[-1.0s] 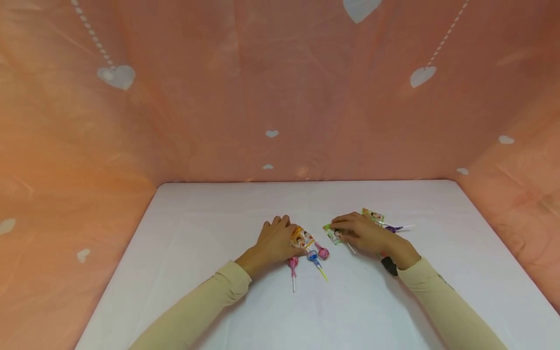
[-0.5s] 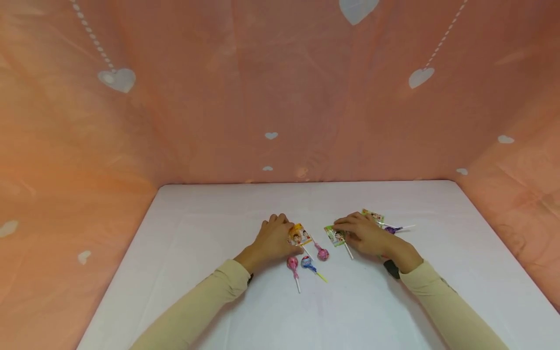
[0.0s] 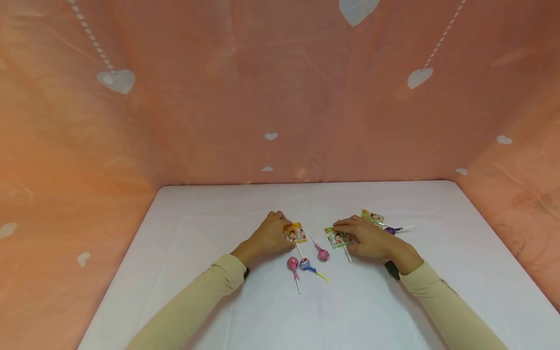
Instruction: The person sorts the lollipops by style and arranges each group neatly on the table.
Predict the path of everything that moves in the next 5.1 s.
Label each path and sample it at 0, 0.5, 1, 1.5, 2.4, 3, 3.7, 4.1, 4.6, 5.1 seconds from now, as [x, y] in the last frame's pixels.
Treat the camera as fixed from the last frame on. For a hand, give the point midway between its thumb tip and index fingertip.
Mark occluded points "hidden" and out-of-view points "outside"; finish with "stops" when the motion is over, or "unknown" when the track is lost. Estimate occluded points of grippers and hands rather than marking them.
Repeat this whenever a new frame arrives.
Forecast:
flat lollipop in orange wrapper: [294, 234] [287, 224] [256, 221] [249, 223] stops
flat lollipop in green wrapper: [337, 236] [337, 236] [338, 236] [338, 236] [337, 235] [339, 232] [339, 232] [338, 231] [337, 229] [329, 227]
left hand: [291, 236] [282, 228] [252, 223] [245, 224] stops
right hand: [339, 237] [337, 237] [336, 238] [336, 237] [335, 237] [337, 235] [337, 235] [337, 234] [335, 231] [326, 229]

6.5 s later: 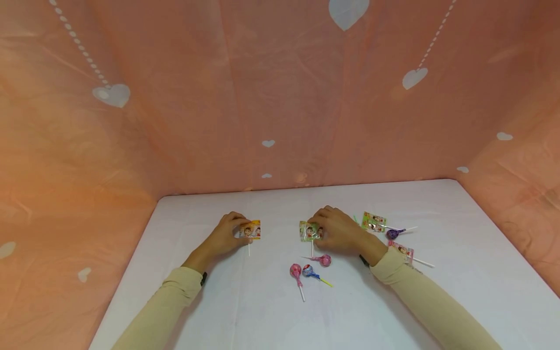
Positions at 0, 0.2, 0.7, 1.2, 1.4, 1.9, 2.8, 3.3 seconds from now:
flat lollipop in green wrapper: [312, 231] [308, 232] [297, 229] [283, 229] [280, 228] [274, 227] stops
right hand: [308, 232] [305, 233] [294, 230] [280, 229] [276, 229] [270, 227] [268, 231] [268, 231]

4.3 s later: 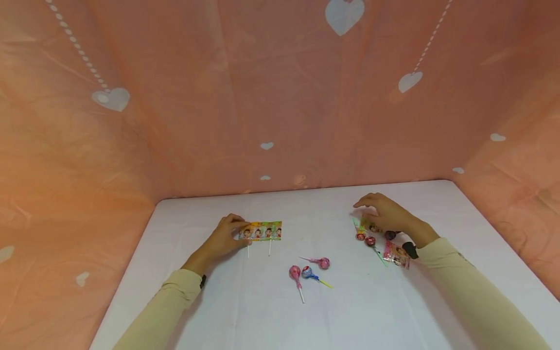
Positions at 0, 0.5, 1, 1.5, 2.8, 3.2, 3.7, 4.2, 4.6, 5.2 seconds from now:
flat lollipop in green wrapper: [372, 225] [370, 223] [364, 226] [366, 223] [370, 213] [363, 212] [349, 211] [334, 212] [323, 213] [310, 220]
right hand: [356, 212] [373, 222] [365, 224] [366, 224] [368, 216] [362, 216] [348, 215] [334, 216] [321, 216] [307, 223]

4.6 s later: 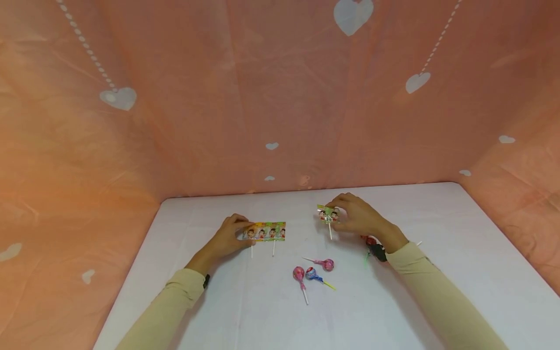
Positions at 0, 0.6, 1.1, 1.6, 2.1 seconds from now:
flat lollipop in green wrapper: [327, 214] [314, 221] [307, 226] [300, 230] [296, 231]
right hand: [326, 217] [312, 224] [303, 228] [296, 232] [292, 233]

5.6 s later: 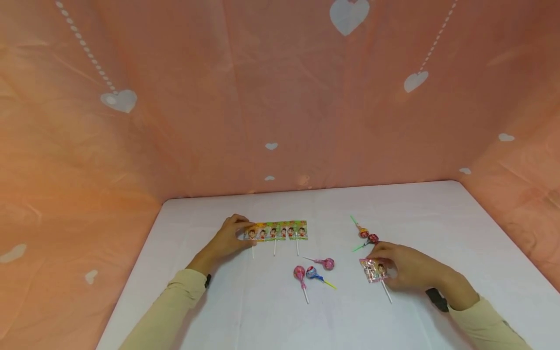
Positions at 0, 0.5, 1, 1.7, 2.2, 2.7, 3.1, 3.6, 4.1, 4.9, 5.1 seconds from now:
flat lollipop in pink wrapper: [374, 269] [373, 259] [363, 255] [351, 247] [341, 241] [328, 234] [321, 230] stops
right hand: [373, 273] [372, 261] [362, 255] [351, 248] [340, 243] [327, 234] [319, 229] [314, 230] [318, 227] [324, 254] [322, 258]

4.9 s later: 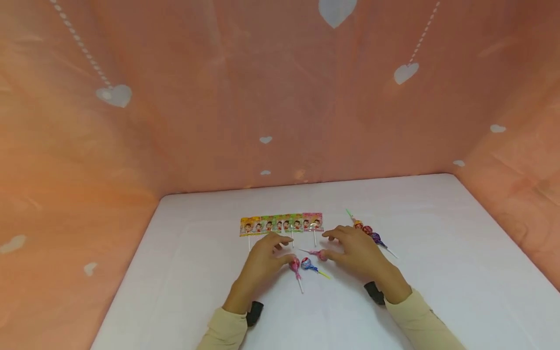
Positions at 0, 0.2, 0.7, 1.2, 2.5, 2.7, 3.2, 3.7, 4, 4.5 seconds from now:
round pink lollipop: [295, 264] [295, 264] [295, 263] [293, 266] [241, 257] stops
round pink lollipop: [323, 255] [323, 254] [327, 251] [327, 251] [327, 252] [328, 252] [329, 248] [329, 247] [330, 244] [332, 238]
left hand: [290, 250] [293, 256] [295, 266] [292, 266] [238, 258] stops
right hand: [319, 246] [317, 250] [318, 256] [318, 255] [318, 255] [319, 255] [322, 248] [323, 249] [325, 246] [328, 239]

